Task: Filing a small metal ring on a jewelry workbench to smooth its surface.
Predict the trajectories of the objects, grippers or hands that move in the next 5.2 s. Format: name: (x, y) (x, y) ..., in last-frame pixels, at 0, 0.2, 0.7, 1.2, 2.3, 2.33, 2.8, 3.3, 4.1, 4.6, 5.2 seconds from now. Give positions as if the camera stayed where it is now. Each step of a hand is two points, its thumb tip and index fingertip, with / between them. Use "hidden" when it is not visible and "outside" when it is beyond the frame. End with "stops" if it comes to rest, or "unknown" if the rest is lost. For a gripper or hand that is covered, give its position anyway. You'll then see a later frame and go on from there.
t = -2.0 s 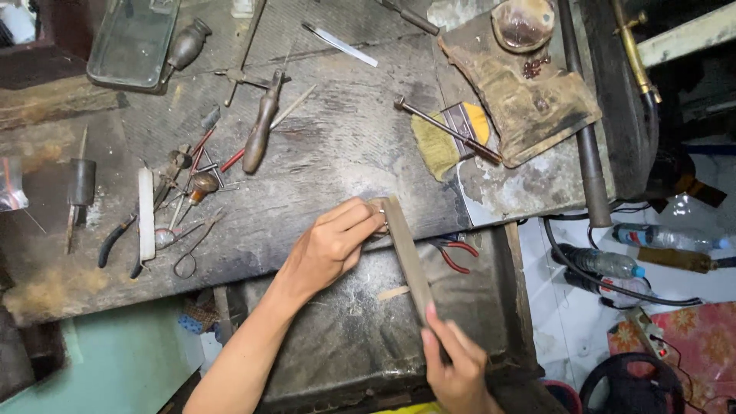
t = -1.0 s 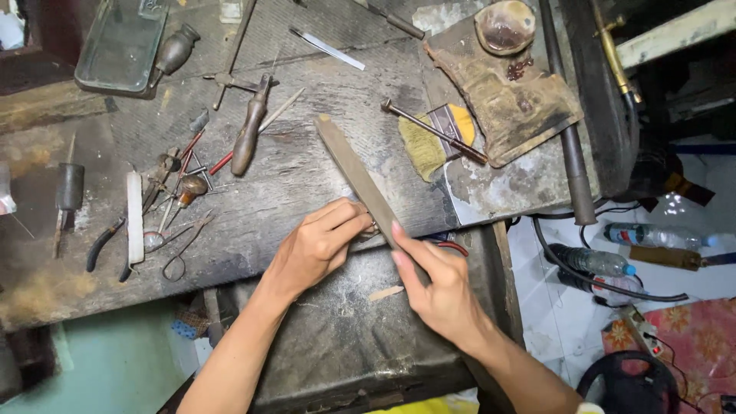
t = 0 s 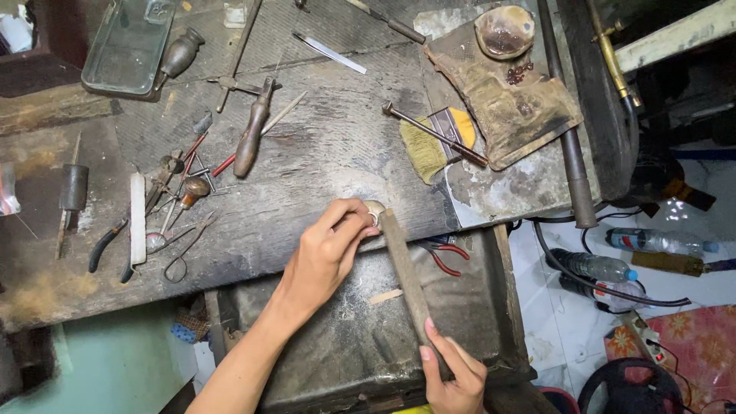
long flat metal file: (411, 284) (409, 284) (370, 190) (407, 265) (387, 224) (378, 207) (412, 268) (365, 186) (360, 175) (408, 263) (411, 270)
left hand: (374, 229)/(369, 223) (371, 229)/(372, 227) (363, 224)/(371, 224) (369, 227)/(372, 222) (353, 223)/(370, 221) (353, 223)/(370, 221) (363, 229)/(371, 223) (364, 229)/(372, 223) (366, 229)/(374, 232) (354, 224)/(371, 222) (361, 229)/(370, 224)
right hand: (426, 347)/(428, 325) (423, 346)/(425, 321) (395, 265)/(395, 232) (421, 334)/(429, 306) (410, 296)/(412, 261) (405, 285)/(405, 248) (436, 347)/(439, 314) (394, 256)/(389, 217) (391, 244)/(384, 221) (438, 344)/(435, 311) (444, 356)/(444, 323)

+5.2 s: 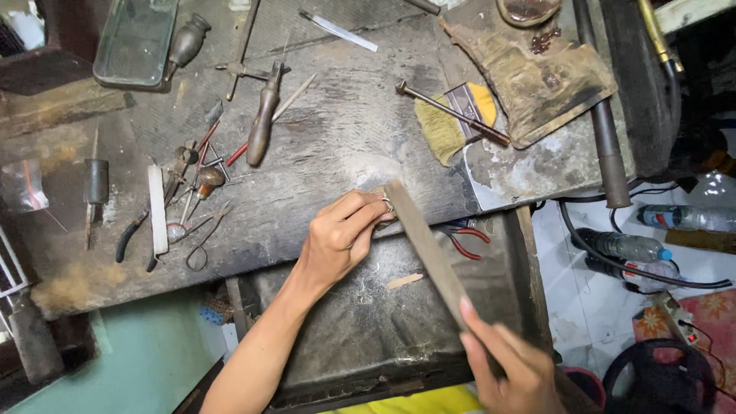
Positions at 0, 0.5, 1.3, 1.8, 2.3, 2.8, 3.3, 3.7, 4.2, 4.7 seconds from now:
long flat metal file: (430, 253) (376, 159) (391, 165) (398, 198) (423, 262) (402, 183) (409, 228) (418, 204) (403, 211) (422, 250)
left hand: (378, 213)/(386, 207) (384, 212)/(391, 217) (383, 214)/(389, 210) (379, 212)/(389, 206) (386, 213)/(389, 211) (389, 220)/(392, 212) (383, 213)/(388, 209) (393, 222)/(392, 214) (378, 212)/(385, 213) (389, 220)/(387, 211)
right hand: (466, 339)/(465, 306) (409, 223)/(399, 195) (420, 241)/(416, 206) (426, 274)/(426, 241) (439, 336)/(446, 308) (431, 263)/(433, 232) (423, 297)/(429, 270) (437, 283)/(445, 252) (427, 285)/(430, 252) (436, 323)/(443, 296)

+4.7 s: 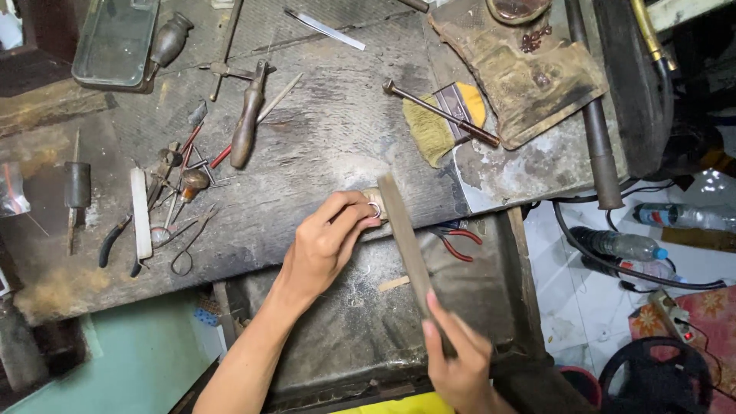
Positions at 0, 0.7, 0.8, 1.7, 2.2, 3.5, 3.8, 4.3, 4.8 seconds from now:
long flat metal file: (411, 251) (389, 193) (409, 221) (416, 240) (363, 179) (409, 266) (365, 184) (412, 264) (422, 243)
left hand: (374, 222)/(372, 212) (371, 224)/(373, 214) (375, 223)/(371, 215) (372, 219)/(370, 213) (355, 217)/(373, 215) (347, 213)/(369, 210) (350, 215)/(370, 216) (345, 215)/(366, 212) (344, 218)/(368, 213)
right hand: (425, 325)/(432, 298) (421, 270)/(424, 237) (430, 300)/(438, 271) (431, 317)/(439, 288) (402, 249)/(396, 215) (429, 336)/(433, 311) (412, 255)/(404, 221) (428, 332)/(435, 304) (439, 317)/(446, 291)

